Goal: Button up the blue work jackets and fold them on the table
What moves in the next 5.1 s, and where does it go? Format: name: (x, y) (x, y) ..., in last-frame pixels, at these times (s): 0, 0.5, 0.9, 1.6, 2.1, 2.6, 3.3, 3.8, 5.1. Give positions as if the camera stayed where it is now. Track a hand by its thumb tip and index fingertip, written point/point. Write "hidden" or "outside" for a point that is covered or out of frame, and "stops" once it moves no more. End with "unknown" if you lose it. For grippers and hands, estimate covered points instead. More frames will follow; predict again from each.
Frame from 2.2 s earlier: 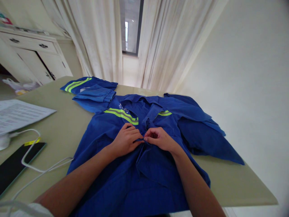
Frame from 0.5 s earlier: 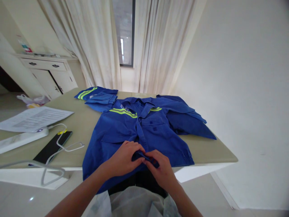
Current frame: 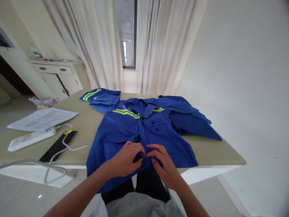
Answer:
left hand: (140, 159)/(145, 157) (140, 157)/(144, 158) (137, 156)/(143, 158) (140, 157)/(141, 160) (141, 158)/(140, 158) (141, 157)/(141, 162) (140, 160)/(142, 160) (138, 162)/(141, 159) (139, 155)/(141, 157)
right hand: (153, 157)/(146, 158) (147, 156)/(147, 158) (146, 156)/(144, 158) (145, 156)/(143, 155) (145, 156)/(143, 156) (147, 159)/(142, 158) (147, 158)/(142, 157) (147, 158)/(142, 155) (142, 155)/(143, 156)

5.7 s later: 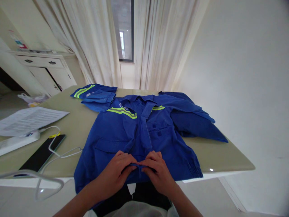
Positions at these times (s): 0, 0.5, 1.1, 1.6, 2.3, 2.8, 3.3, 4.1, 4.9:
blue work jacket with yellow reflective chest stripes: (140, 137) (140, 138) (141, 137) (142, 133) (141, 128) (140, 130) (140, 130) (140, 131) (142, 133)
left hand: (135, 165)/(139, 169) (139, 173)/(137, 172) (134, 113)/(137, 112) (125, 96)/(126, 95) (137, 112)/(137, 106) (139, 119)/(137, 113) (137, 152)/(140, 139) (136, 179)/(144, 172) (137, 143)/(140, 144)
right hand: (141, 167)/(136, 165) (144, 167)/(139, 165) (155, 126)/(154, 125) (152, 99)/(152, 99) (146, 104)/(148, 99) (141, 130)/(144, 121) (150, 182)/(142, 157) (158, 162)/(154, 160) (150, 140)/(145, 135)

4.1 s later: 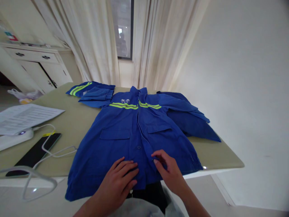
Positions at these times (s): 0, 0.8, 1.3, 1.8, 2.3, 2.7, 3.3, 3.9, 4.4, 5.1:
left hand: (133, 178)/(141, 171) (135, 142)/(138, 143) (136, 142)/(138, 142) (139, 139)/(140, 140) (138, 138)/(138, 138) (139, 136)/(138, 138) (139, 137)/(139, 139) (139, 138)/(139, 139) (138, 138)/(142, 137) (137, 138)/(141, 137)
right hand: (155, 161)/(151, 159) (147, 139)/(143, 134) (142, 142)/(143, 136) (142, 137)/(143, 137) (142, 136)/(142, 136) (144, 135)/(141, 136) (142, 137)/(141, 137) stops

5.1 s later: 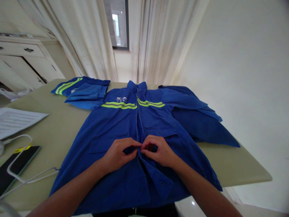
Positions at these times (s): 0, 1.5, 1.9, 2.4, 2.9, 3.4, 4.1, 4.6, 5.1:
left hand: (136, 150)/(142, 148) (141, 146)/(139, 140) (143, 143)/(138, 139) (140, 151)/(138, 144) (140, 148)/(138, 148) (137, 148)/(140, 147) (143, 146)/(141, 146) (142, 144)/(136, 144) (142, 146)/(137, 140)

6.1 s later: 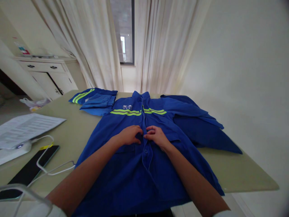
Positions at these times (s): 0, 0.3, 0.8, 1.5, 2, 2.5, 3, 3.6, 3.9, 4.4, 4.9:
left hand: (140, 141)/(142, 137) (139, 137)/(141, 137) (139, 131)/(141, 130) (139, 132)/(142, 131) (141, 130)/(142, 129) (141, 132)/(140, 127) (139, 130)/(140, 126) (139, 134)/(142, 131) (140, 130)/(142, 129) stops
right hand: (143, 137)/(146, 130) (144, 134)/(144, 133) (145, 134)/(142, 132) (143, 132)/(142, 131) (142, 132)/(141, 132) (141, 133)/(141, 131) (142, 132)/(141, 131) stops

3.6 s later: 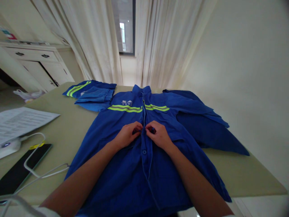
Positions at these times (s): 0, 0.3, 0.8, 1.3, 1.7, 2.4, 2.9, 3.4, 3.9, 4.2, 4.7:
left hand: (140, 133)/(143, 129) (141, 128)/(143, 128) (141, 129)/(143, 128) (141, 129)/(143, 129) (141, 128)/(143, 128) (144, 130)/(142, 126) (142, 129)/(139, 125) (142, 129)/(141, 125) (142, 128)/(141, 123) (142, 127)/(141, 122) (140, 126)/(139, 121)

